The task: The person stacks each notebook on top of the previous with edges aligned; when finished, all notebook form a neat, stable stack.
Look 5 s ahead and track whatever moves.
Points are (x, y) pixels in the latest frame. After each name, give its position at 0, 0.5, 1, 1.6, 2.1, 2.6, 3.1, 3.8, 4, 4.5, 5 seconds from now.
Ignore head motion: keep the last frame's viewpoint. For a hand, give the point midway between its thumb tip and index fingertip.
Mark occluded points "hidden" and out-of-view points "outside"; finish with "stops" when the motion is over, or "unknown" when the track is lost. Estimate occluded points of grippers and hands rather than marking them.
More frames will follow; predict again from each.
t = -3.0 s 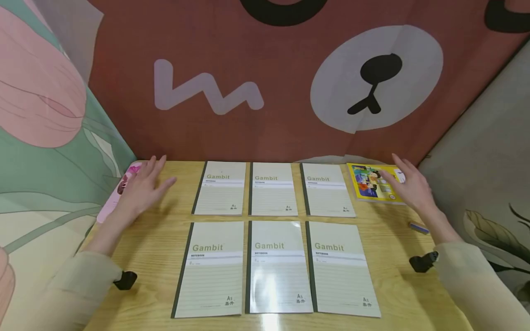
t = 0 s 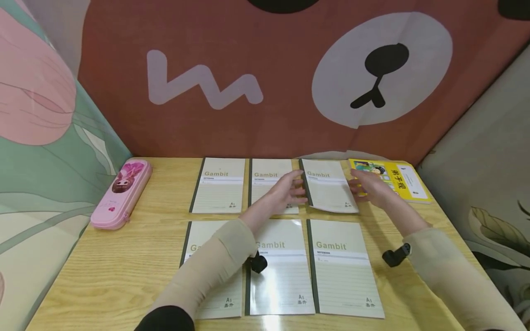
cream Gambit notebook: (328, 186) (328, 181) (305, 176) (274, 181) (273, 183) stops
left hand: (305, 173) (308, 182) (283, 174) (256, 181) (254, 188) stops
right hand: (354, 171) (351, 177) (327, 171) (298, 174) (296, 177) stops

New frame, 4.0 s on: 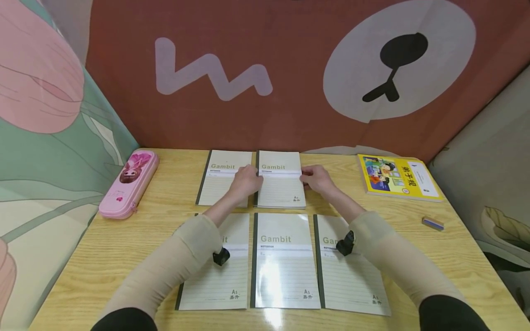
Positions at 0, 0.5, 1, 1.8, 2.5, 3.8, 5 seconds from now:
cream Gambit notebook: (350, 263) (350, 263) (350, 263) (350, 263) (350, 263) (321, 196) (278, 176)
left hand: (261, 182) (261, 181) (261, 182) (311, 192) (332, 215) (293, 173) (254, 163)
right hand: (302, 173) (301, 172) (302, 172) (353, 186) (377, 220) (347, 172) (304, 165)

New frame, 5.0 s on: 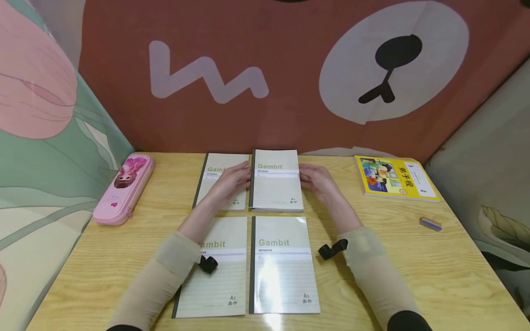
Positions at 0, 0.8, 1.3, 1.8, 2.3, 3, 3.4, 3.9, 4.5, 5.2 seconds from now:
right hand: (301, 167) (302, 167) (302, 167) (301, 168) (302, 169) (301, 169) (303, 170) (303, 169) (309, 169) (321, 199)

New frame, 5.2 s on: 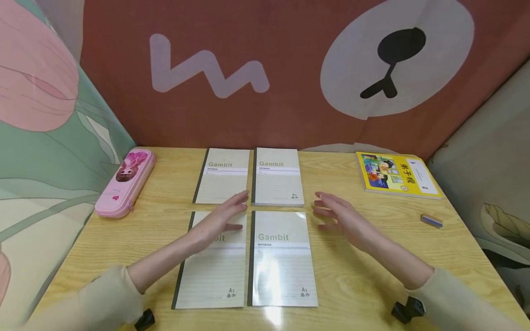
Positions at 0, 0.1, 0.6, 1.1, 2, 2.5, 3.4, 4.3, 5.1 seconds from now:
cream Gambit notebook: (282, 257) (282, 257) (282, 257) (283, 257) (286, 220) (285, 169) (279, 169) stops
right hand: (320, 194) (320, 201) (318, 220) (315, 224) (317, 204) (315, 159) (307, 161) stops

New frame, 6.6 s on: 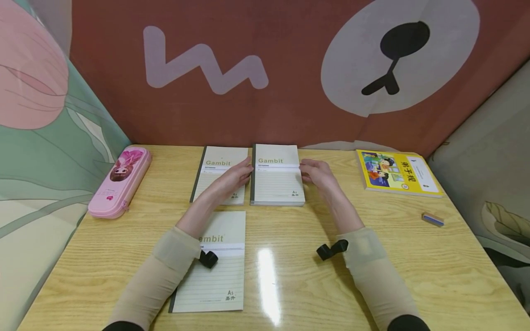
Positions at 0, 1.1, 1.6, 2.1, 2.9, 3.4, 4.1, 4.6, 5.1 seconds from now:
cream Gambit notebook: (211, 259) (211, 259) (211, 259) (211, 259) (209, 254) (235, 206) (276, 160) (278, 168) (278, 169)
left hand: (254, 162) (237, 155) (190, 185) (181, 226) (185, 235) (207, 190) (250, 151) (255, 159) (256, 160)
right hand: (303, 163) (309, 157) (278, 187) (250, 226) (240, 241) (269, 199) (302, 155) (303, 162) (304, 163)

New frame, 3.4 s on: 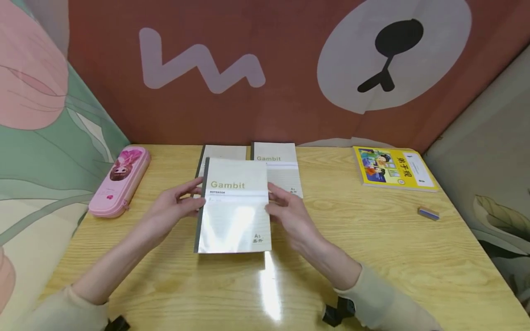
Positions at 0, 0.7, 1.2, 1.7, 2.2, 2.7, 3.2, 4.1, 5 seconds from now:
cream Gambit notebook: (234, 203) (274, 157) (276, 165) stops
left hand: (206, 188) (249, 149) (253, 156) (254, 157) unknown
right hand: (267, 195) (300, 152) (301, 159) (301, 160) (301, 159) (301, 159) (302, 159) (302, 160) (303, 152)

